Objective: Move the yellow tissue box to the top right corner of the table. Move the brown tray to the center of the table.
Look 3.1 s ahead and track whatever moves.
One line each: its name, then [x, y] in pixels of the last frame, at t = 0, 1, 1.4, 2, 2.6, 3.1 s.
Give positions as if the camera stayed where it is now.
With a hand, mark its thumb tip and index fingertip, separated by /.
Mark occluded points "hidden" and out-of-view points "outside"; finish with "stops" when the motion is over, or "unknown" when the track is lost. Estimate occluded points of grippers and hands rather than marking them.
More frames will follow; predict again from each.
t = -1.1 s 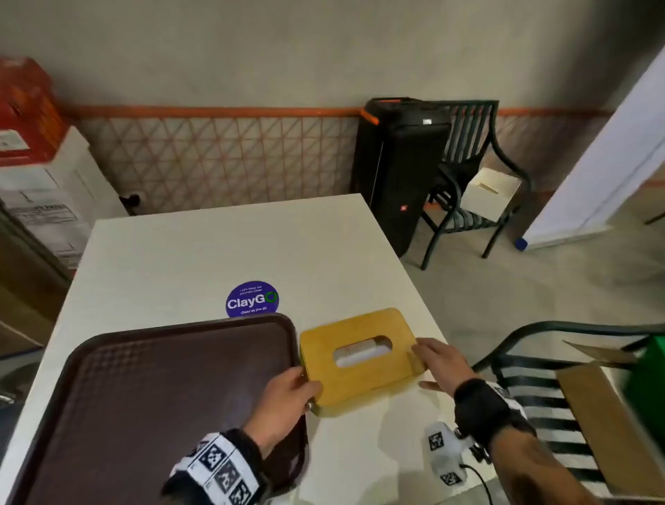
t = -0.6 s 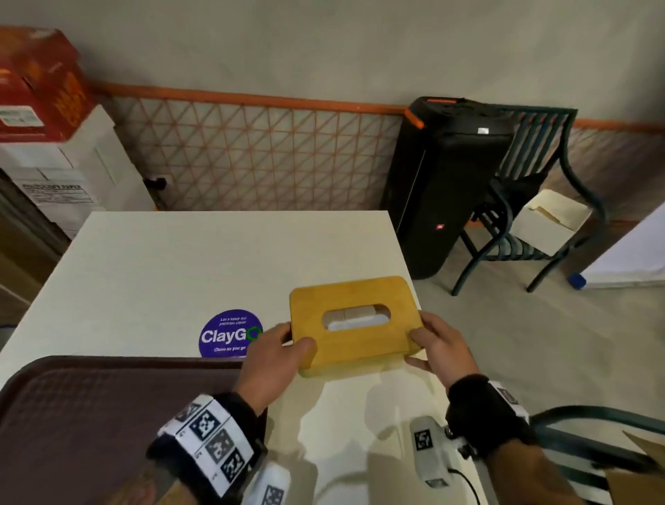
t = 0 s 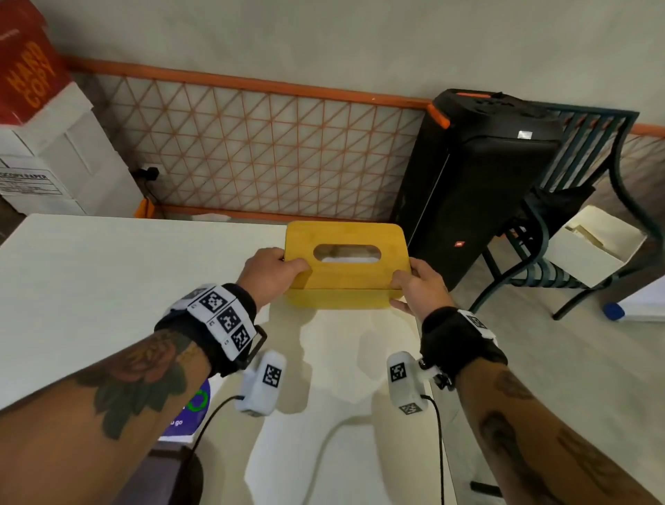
yellow tissue box: [346, 262] [346, 245] stops
brown plastic tray: [156, 481] [156, 481] [156, 481] outside outside [116, 307]
left hand: [312, 262]/[305, 269] [272, 268]/[256, 251] [16, 475]/[38, 437] outside outside outside
right hand: [391, 277]/[401, 260] [389, 279]/[418, 245] [279, 449]/[270, 429] outside outside [256, 340]/[258, 335]

